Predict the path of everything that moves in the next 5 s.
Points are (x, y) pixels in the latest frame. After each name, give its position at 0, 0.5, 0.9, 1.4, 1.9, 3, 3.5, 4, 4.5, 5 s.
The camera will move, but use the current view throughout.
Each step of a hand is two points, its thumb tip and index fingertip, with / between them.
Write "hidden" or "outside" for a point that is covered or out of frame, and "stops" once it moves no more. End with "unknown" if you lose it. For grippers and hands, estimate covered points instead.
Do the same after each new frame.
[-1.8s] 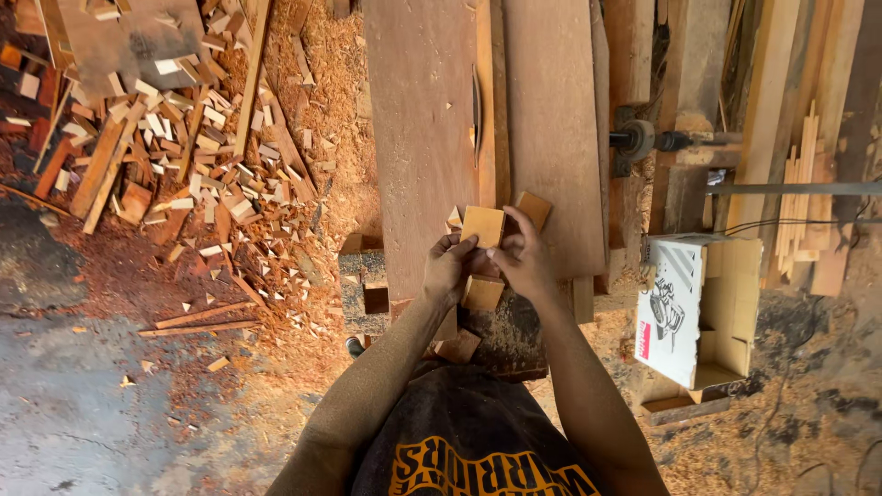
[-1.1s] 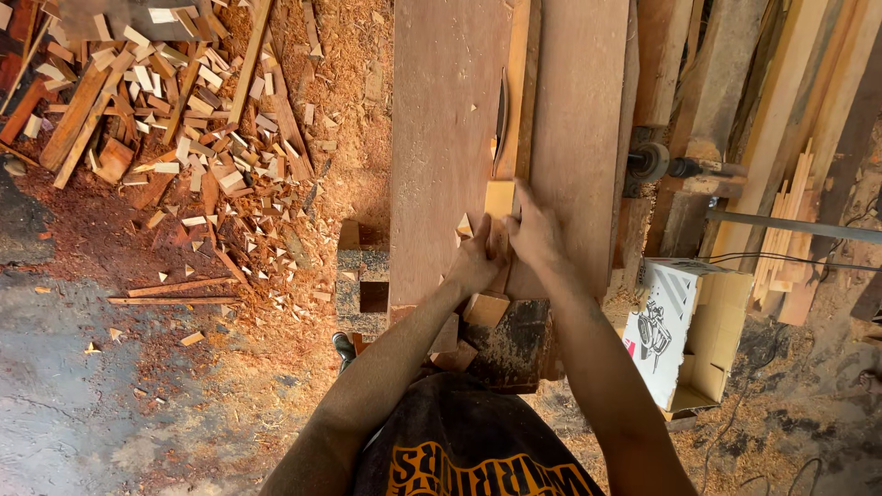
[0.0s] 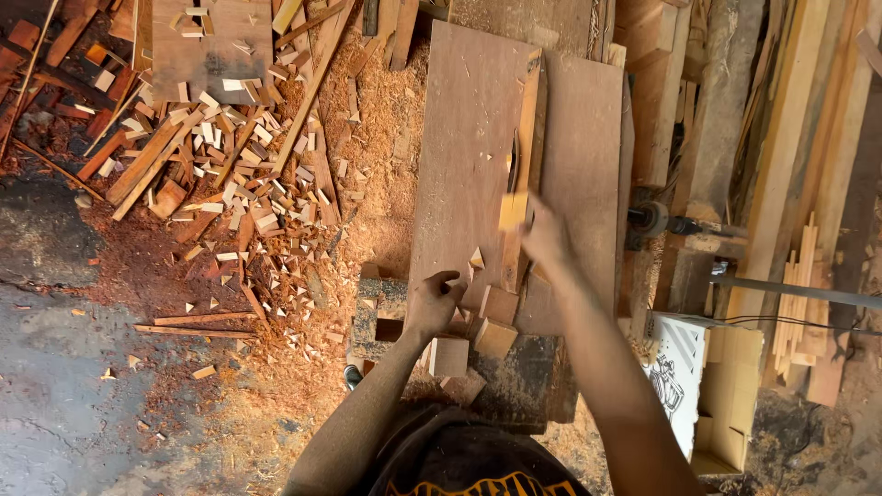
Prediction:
wooden block: (513, 211) (523, 302) (504, 306) (507, 292) (505, 241) (514, 225) (515, 316) (511, 315) (500, 290) (499, 248)
left hand: (462, 285)/(455, 273) (507, 302)/(500, 290) (502, 303)/(505, 298) (500, 291)/(489, 267) (506, 289)/(490, 251) (469, 303)/(460, 287) (506, 322)/(495, 311) (494, 308)/(497, 305) (487, 277)/(490, 274) (495, 293)/(499, 260)
right hand: (519, 221)/(530, 186) (519, 318)/(554, 289) (503, 330)/(522, 319) (514, 313)/(522, 269) (511, 261)/(523, 221) (525, 239)/(532, 205) (513, 341)/(541, 304) (502, 334)/(538, 316) (509, 311)/(516, 267) (504, 263)/(522, 225)

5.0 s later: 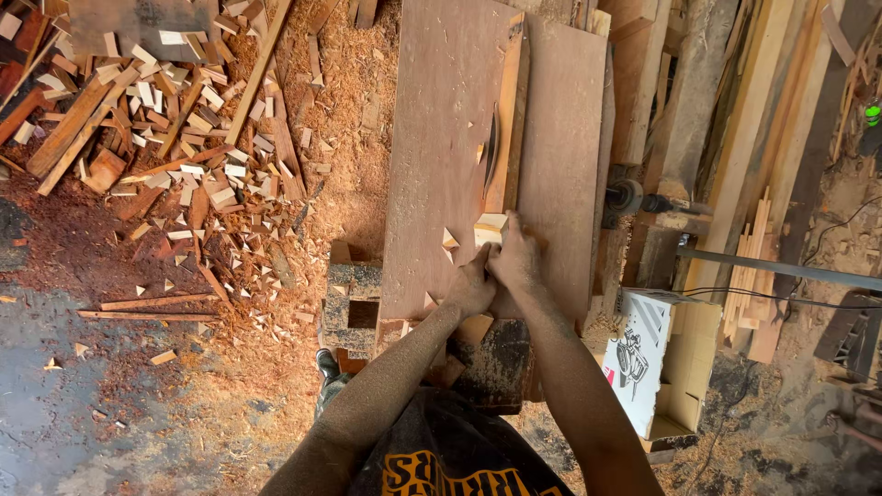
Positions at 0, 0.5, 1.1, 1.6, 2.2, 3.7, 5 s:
wooden block: (491, 230) (498, 189) (507, 260) (544, 310) (515, 329) (507, 174) (714, 375)
left hand: (486, 276)/(490, 242) (498, 240)/(498, 203) (473, 293)/(466, 276) (512, 330)/(507, 322) (505, 313)/(511, 310) (474, 302)/(477, 274) (423, 314)/(402, 286)
right hand: (495, 245)/(513, 206) (504, 200)/(521, 160) (506, 278)/(527, 241) (536, 323)/(569, 300) (534, 337)/(543, 298) (508, 186)/(527, 148) (675, 384)/(673, 373)

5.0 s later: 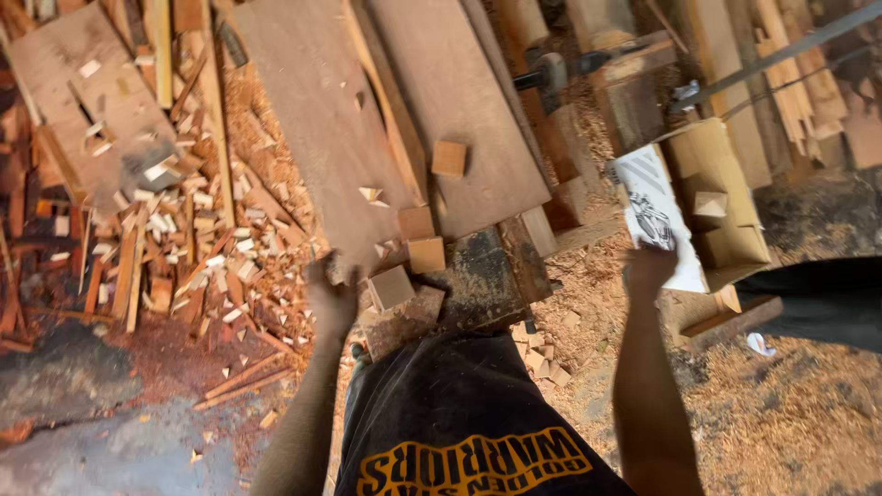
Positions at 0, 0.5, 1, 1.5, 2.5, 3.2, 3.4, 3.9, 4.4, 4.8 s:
wooden block: (426, 255) (443, 260) (431, 214) (409, 188) (399, 135) (453, 227) (427, 243) (426, 234) (415, 195) (402, 153)
left hand: (359, 267)/(332, 251) (424, 271)/(410, 253) (417, 238)/(419, 235) (426, 237)/(408, 208) (387, 244)/(382, 235) (339, 214)/(326, 216) (418, 242)/(433, 244) (418, 228)/(415, 216) (426, 236)/(409, 210) (421, 197)/(396, 170)
right hand: (668, 232)/(673, 225) (447, 280)/(450, 229) (436, 232)/(441, 190) (422, 201)/(417, 158) (410, 137)/(400, 100) (453, 250)/(477, 212) (435, 267)/(450, 241) (442, 247)/(428, 204) (434, 209)/(419, 165) (419, 165)/(411, 124)

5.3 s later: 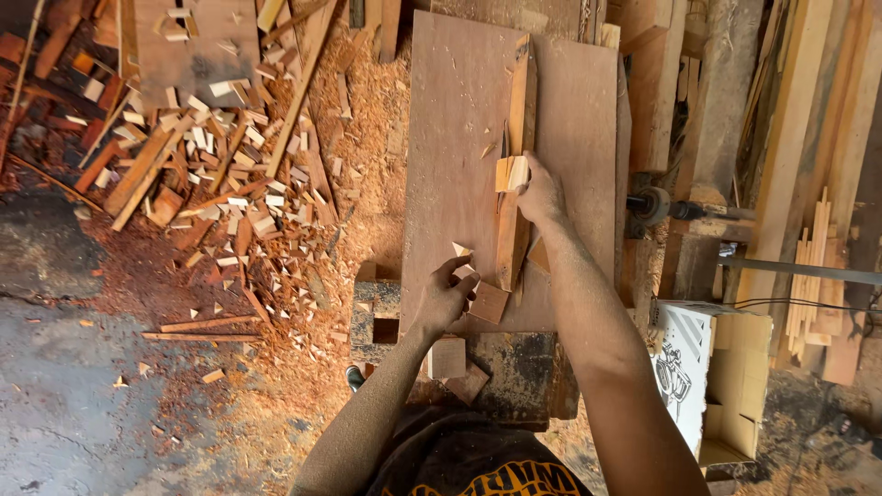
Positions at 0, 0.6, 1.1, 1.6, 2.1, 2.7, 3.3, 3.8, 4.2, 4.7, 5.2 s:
wooden block: (511, 174) (528, 309) (502, 305) (493, 277) (497, 227) (502, 180) (504, 270) (503, 310) (493, 307) (498, 250) (499, 204)
left hand: (473, 278)/(467, 259) (516, 310)/(506, 303) (476, 294)/(481, 289) (487, 266)/(494, 252) (498, 279)/(493, 238) (495, 282)/(492, 245) (481, 284)/(471, 267) (491, 301)/(501, 297) (496, 294)/(500, 298) (493, 291)/(492, 270) (505, 256)/(502, 215)
right hand: (523, 185)/(529, 147) (529, 327)/(553, 293) (500, 324)/(536, 295) (505, 301)/(515, 259) (504, 245)/(517, 206) (502, 193)/(522, 157) (513, 292)/(526, 257) (525, 321)/(530, 275) (509, 321)/(498, 277) (501, 266)/(514, 230) (508, 218)/(519, 183)

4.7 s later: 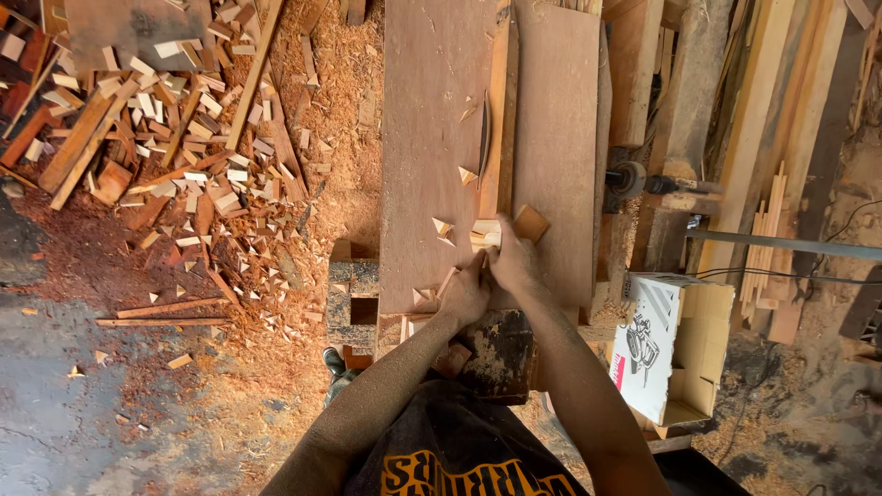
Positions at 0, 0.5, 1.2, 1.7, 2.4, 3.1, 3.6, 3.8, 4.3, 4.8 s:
wooden block: (487, 234) (487, 187) (499, 189) (519, 317) hidden hidden hidden hidden hidden hidden
orange-brown wooden block: (531, 223) (531, 223) (531, 223) (531, 223) (531, 223) (544, 239) (489, 245) (496, 232) (485, 195) (493, 165)
reddish-brown wooden block: (472, 287) (472, 287) (472, 287) (472, 287) (473, 273) (476, 324) stops
left hand: (483, 275)/(481, 254) (495, 240)/(489, 198) (469, 295)/(469, 279) (501, 316)/(495, 295) (471, 298)/(475, 247) (470, 311)/(464, 299) (474, 248)/(478, 240) (473, 252)/(466, 232) (486, 251)/(472, 208) (478, 250)/(462, 219)
right hand: (490, 250)/(502, 213) (496, 201)/(506, 164) (502, 201)/(507, 170) (525, 340)/(538, 301) (599, 305)/(607, 296) (535, 262)/(567, 233) (496, 274)/(513, 229) (500, 256)/(517, 214) (495, 219)/(503, 175) (503, 184)/(511, 142)

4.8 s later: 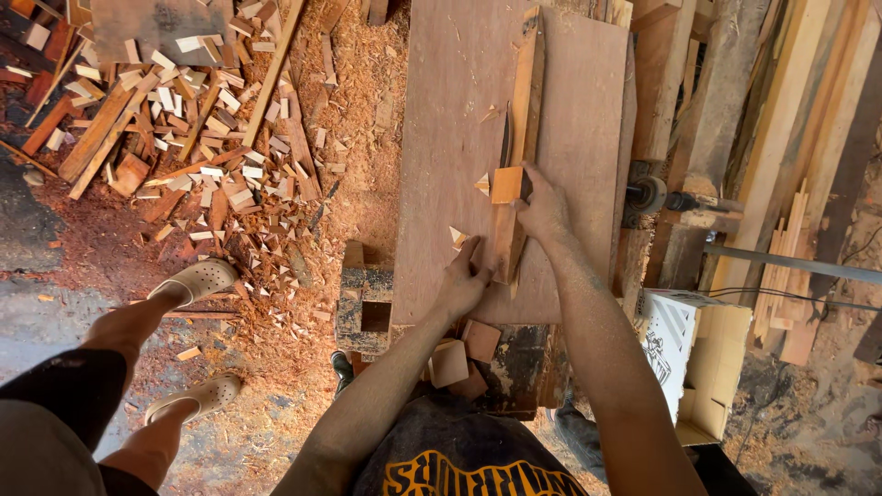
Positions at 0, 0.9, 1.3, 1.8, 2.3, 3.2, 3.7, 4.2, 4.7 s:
orange-brown wooden block: (507, 185) (497, 294) (535, 304) (497, 303) (501, 256) (504, 183) (506, 245) (499, 305) (517, 300)
left hand: (488, 269)/(473, 236) (495, 303)/(485, 287) (440, 274)/(438, 264) (492, 294)/(499, 283) (496, 298)/(484, 267) (479, 261)/(458, 231) (468, 288)/(457, 271) (493, 310)/(482, 294) (445, 271)/(442, 267)
right hand: (515, 205)/(526, 163) (505, 328)/(523, 283) (527, 331)/(563, 299) (511, 337)/(524, 292) (502, 278)/(517, 236) (511, 200)/(528, 160) (508, 263)/(516, 227) (500, 335)/(527, 297) (514, 324)/(544, 300)

